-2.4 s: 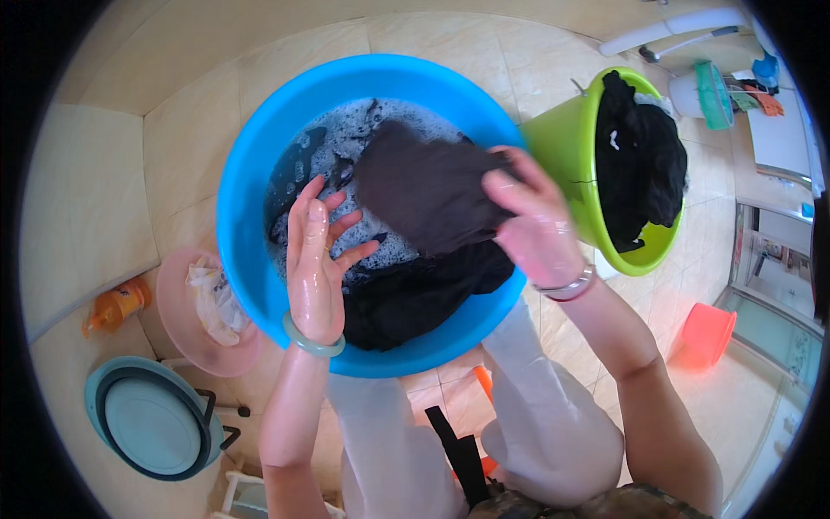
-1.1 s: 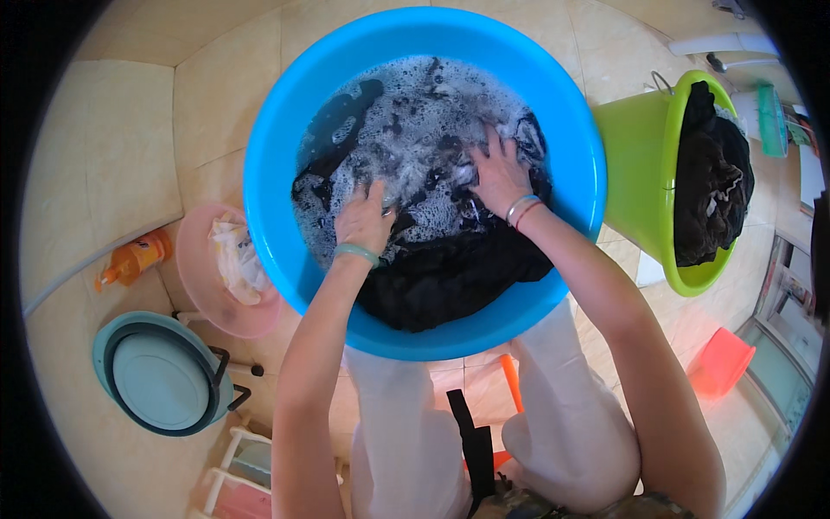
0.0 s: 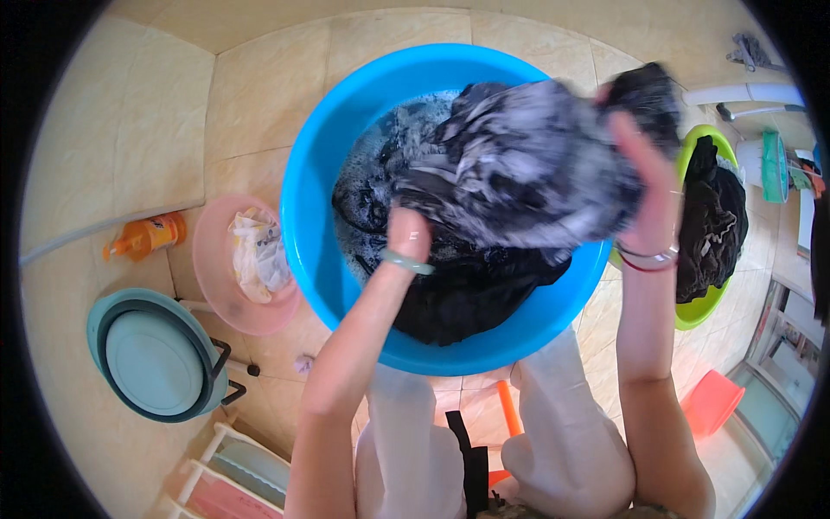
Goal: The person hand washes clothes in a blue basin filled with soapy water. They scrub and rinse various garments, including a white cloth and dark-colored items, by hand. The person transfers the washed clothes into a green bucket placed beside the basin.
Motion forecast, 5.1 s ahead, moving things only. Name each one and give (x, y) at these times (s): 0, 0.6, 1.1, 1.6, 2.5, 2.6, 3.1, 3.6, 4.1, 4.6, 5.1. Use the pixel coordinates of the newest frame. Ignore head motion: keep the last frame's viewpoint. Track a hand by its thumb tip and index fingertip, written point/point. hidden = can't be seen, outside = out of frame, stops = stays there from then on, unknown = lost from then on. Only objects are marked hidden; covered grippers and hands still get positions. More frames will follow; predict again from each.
black and grey patterned garment: (532, 166) (430, 177) (419, 176) (434, 174) (430, 185) (446, 176) (440, 165) (426, 158) (438, 178) stops
left hand: (428, 190)/(426, 166) (401, 197)/(373, 155) (373, 155)/(416, 150) (403, 194)/(427, 183) (423, 203)/(416, 173) (427, 196)/(421, 164) (456, 206)/(462, 192) (412, 188)/(427, 180) (398, 180)/(431, 177) (391, 198)/(412, 197) (409, 172)/(418, 165)
right hand: (628, 127)/(606, 96) (447, 182)/(454, 135) (401, 250)/(407, 234) (368, 243)/(389, 239) (492, 170)/(481, 142) (499, 173)/(494, 146) (501, 178)/(522, 140) (451, 194)/(436, 176) (377, 248)/(401, 245) (396, 229)/(413, 235) (459, 194)/(466, 184)

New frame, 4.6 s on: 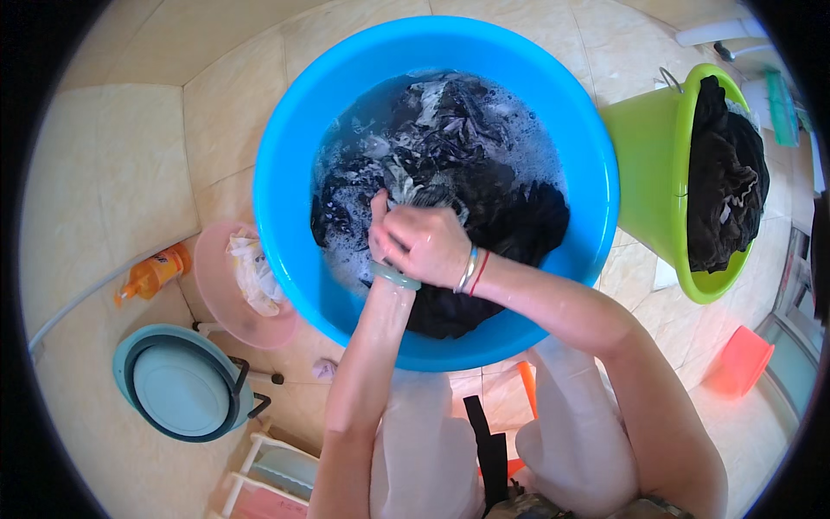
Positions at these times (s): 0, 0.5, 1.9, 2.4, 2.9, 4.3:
black and grey patterned garment: (421, 166) (431, 163) (458, 175) (449, 202) (458, 203) (458, 207)
left hand: (376, 193)/(398, 189) (390, 163)/(402, 152) (443, 202)/(438, 188) (399, 171)/(428, 172) (525, 268)/(503, 283) (406, 180)/(423, 163)
right hand: (379, 228)/(399, 231) (451, 175)/(458, 164) (475, 163)/(485, 151) (358, 314)/(372, 289) (436, 177)/(421, 134) (387, 209)/(394, 205)

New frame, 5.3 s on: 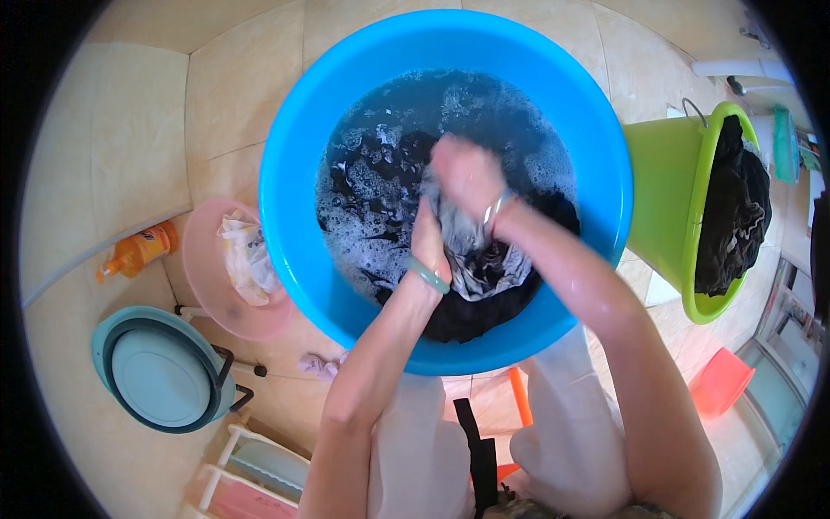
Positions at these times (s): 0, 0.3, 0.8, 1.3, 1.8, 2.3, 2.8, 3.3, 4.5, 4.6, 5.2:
black and grey patterned garment: (473, 240) (459, 198) (467, 207) (469, 236) (469, 218) (481, 234) (468, 226) stops
left hand: (428, 185)/(455, 179) (395, 152)/(398, 141) (419, 148)/(426, 122) (415, 171)/(444, 167) (431, 175)/(445, 182) (427, 201)/(449, 202) (434, 212)/(417, 186) (441, 200)/(436, 192) (423, 199)/(425, 205) (421, 197)/(424, 205) (416, 197)/(422, 202)
right hand: (435, 164)/(443, 163) (476, 136)/(478, 121) (381, 280)/(380, 265) (434, 173)/(446, 183) (412, 277)/(422, 264) (434, 212)/(441, 213) (507, 186)/(481, 173) (503, 184)/(475, 172) (498, 187)/(475, 175) (498, 187)/(475, 175) (500, 201)/(475, 172)

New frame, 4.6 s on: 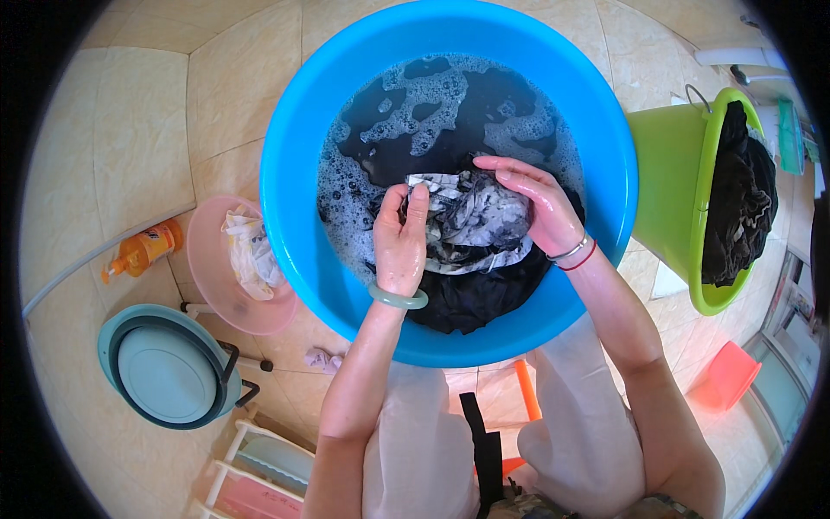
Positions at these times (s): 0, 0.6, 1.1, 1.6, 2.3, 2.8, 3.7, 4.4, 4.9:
black and grey patterned garment: (469, 221) (471, 220) (462, 216) (468, 222) (407, 175) (472, 204) (443, 214) (424, 201) (437, 175)
left hand: (425, 187)/(429, 195) (420, 187)/(426, 191) (431, 196)/(424, 174) (388, 186)/(409, 179) (298, 159)/(325, 138) (383, 183)/(389, 168) (378, 195)/(406, 182) (400, 249)/(387, 210) (360, 156)/(320, 130)
right hand: (502, 175)/(479, 164) (504, 190)/(480, 161) (472, 200)/(474, 137) (393, 194)/(415, 199) (446, 180)/(439, 135) (389, 202)/(400, 201) (435, 143)/(448, 146) (407, 259)/(409, 186) (483, 146)/(492, 99)

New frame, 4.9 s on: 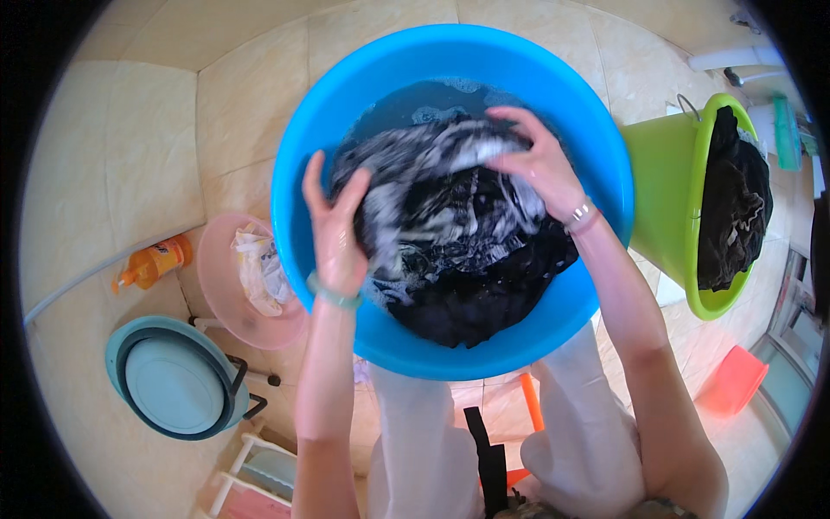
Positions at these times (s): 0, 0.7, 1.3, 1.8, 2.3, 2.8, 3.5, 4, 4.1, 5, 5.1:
black and grey patterned garment: (441, 195) (449, 213) (449, 207) (447, 203) (447, 203) (448, 212) (443, 210) (427, 197) (441, 188) (408, 186) (424, 195)
left hand: (369, 177)/(330, 151) (403, 178)/(427, 164) (418, 166)/(436, 162) (407, 162)/(399, 155) (408, 154)/(407, 150) (397, 185)/(426, 167) (399, 217)/(374, 171) (395, 167)/(372, 157) (384, 150)/(355, 137) (395, 180)/(423, 177) (402, 181)/(422, 178)
right hand: (485, 166)/(492, 120) (401, 300)/(387, 278) (468, 132)/(476, 142) (479, 134)/(496, 125) (464, 148)/(471, 138) (368, 301)/(379, 280) (456, 164)/(444, 146) (466, 196)/(466, 170) (487, 154)/(490, 140) (395, 217)/(413, 220) (429, 158)/(438, 170)

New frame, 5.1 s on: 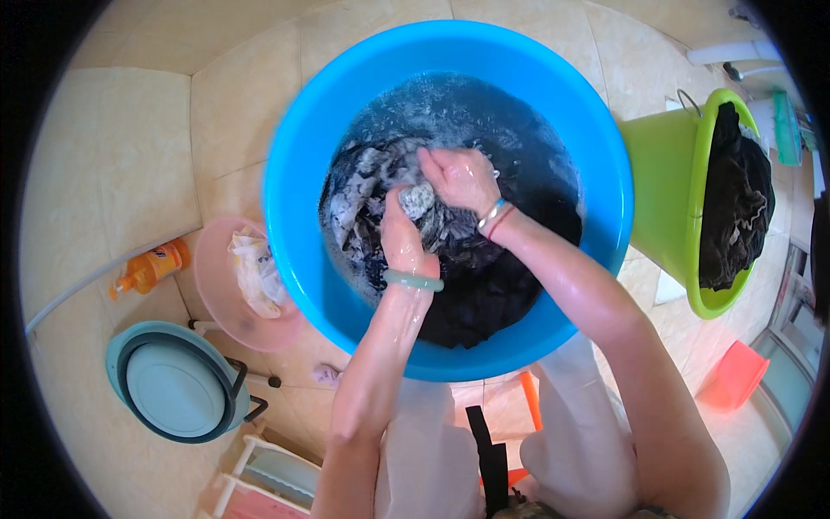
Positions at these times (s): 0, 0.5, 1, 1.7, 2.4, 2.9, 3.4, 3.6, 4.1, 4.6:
black and grey patterned garment: (412, 197) (428, 194) (413, 208) (421, 202) (407, 217) (402, 205) (433, 196) (391, 205) (384, 196) (417, 185)
left hand: (390, 184)/(410, 179) (391, 159)/(411, 147) (389, 156)/(408, 147) (397, 177)/(424, 168) (383, 159)/(404, 164) (374, 200)/(394, 196) (385, 160)/(396, 148) (399, 165)/(398, 148) (375, 193)/(399, 182) (377, 189)/(369, 169)
right hand: (416, 159)/(426, 172) (473, 127)/(477, 137) (371, 290)/(378, 284) (442, 142)/(451, 155) (360, 311)/(375, 303) (378, 242)/(390, 243) (475, 158)/(476, 143) (419, 203)/(420, 193) (387, 195)/(407, 200) (467, 172)/(474, 138)

